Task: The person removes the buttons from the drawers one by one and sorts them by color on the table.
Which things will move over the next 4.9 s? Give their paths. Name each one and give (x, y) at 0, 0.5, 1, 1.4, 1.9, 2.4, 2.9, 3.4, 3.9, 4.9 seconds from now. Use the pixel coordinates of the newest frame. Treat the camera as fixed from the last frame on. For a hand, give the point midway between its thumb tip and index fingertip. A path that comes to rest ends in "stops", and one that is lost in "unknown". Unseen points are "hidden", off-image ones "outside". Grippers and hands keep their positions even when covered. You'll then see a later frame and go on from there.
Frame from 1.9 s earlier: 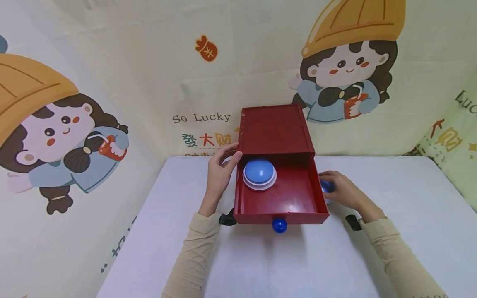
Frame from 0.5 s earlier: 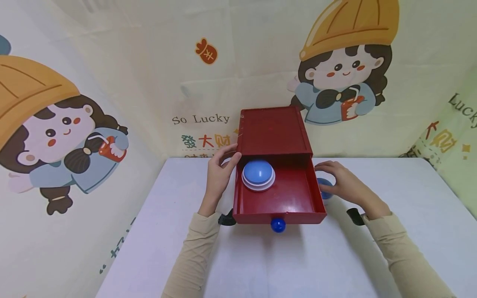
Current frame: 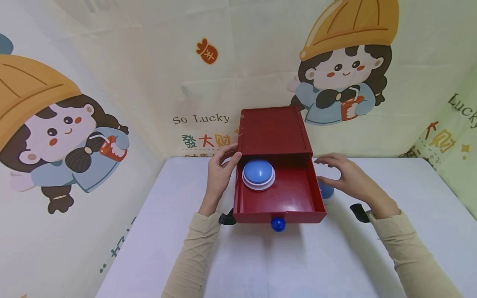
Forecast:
right hand: (319, 173) (319, 168) (318, 164) (316, 161) (300, 160) (285, 162) (271, 166) (261, 171) (254, 178) (252, 179)

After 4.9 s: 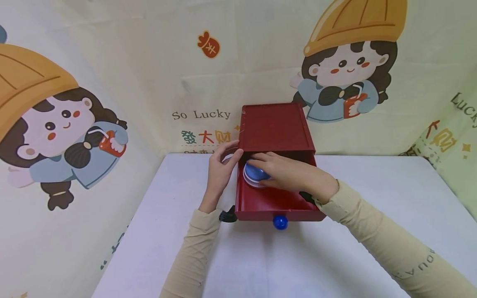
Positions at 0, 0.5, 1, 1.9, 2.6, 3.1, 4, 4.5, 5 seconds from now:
blue push button with white base: (259, 172) (258, 173) (259, 176) (263, 176) (272, 171) (279, 169) (296, 163) (307, 161) (318, 159)
right hand: (253, 177) (254, 177) (255, 181) (258, 184) (267, 179) (275, 176) (295, 171) (307, 168) (318, 167)

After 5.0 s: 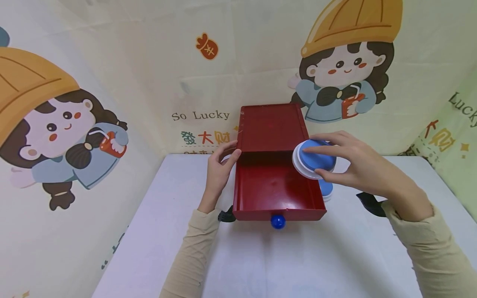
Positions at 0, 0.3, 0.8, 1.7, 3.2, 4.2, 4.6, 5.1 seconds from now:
blue push button with white base: (314, 159) (320, 160) (330, 160) (343, 166) (352, 179) (351, 186) stops
right hand: (314, 167) (320, 167) (330, 167) (344, 171) (352, 179) (349, 186) (346, 188) (346, 189)

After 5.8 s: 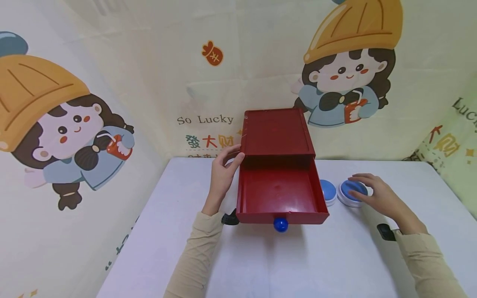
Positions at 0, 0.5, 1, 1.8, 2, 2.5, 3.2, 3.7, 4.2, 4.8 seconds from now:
right hand: (352, 189) (352, 184) (348, 182) (343, 187) (341, 190) (336, 196) (331, 209) (324, 218) (323, 222) (315, 230)

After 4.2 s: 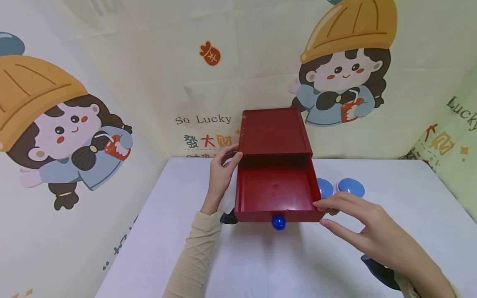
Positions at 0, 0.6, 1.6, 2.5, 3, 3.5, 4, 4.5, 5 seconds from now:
right hand: (320, 219) (312, 227) (298, 229) (289, 230) (280, 226) (277, 228) (276, 228) (276, 228) (275, 224)

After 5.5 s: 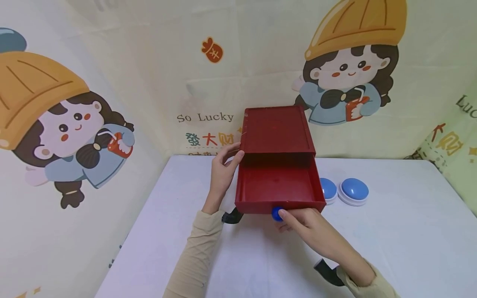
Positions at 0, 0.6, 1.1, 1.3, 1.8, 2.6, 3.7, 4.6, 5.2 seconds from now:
red drawer with blue knob: (279, 183) (277, 177) (277, 173) (277, 173) (277, 170) (278, 168) (277, 165) stops
right hand: (276, 220) (275, 212) (274, 206) (274, 204) (274, 199) (275, 194) (274, 183) (274, 176) (274, 171)

